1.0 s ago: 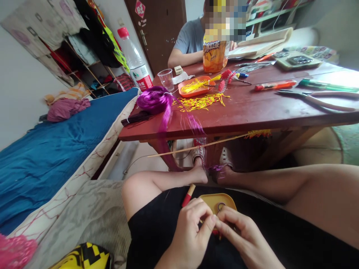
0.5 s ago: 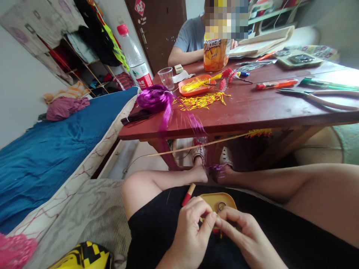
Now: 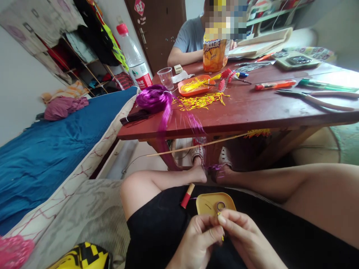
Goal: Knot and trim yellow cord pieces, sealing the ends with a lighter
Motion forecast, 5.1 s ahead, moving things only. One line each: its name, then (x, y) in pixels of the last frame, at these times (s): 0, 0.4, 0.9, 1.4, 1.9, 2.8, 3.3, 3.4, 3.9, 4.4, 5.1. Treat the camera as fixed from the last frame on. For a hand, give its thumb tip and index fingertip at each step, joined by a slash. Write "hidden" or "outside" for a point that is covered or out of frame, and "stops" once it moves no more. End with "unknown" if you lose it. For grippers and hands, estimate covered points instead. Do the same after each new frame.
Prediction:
left hand: (227, 229)/(227, 236) (230, 233)/(226, 248) (223, 240)/(223, 257) (211, 212)/(217, 226) (212, 213)/(217, 225) (216, 212)/(212, 225) (214, 215)/(216, 229) (216, 224)/(219, 237) (219, 228)/(218, 245) (221, 221)/(210, 224) (217, 224)/(219, 241)
right hand: (219, 218)/(220, 229) (217, 223)/(218, 236) (225, 221)/(217, 221) (216, 224)/(211, 231) (218, 229)/(218, 243) (222, 221)/(215, 223) (217, 218)/(219, 229) (215, 224)/(222, 230) (221, 239)/(222, 235) (225, 227)/(220, 235) (217, 227)/(221, 230)

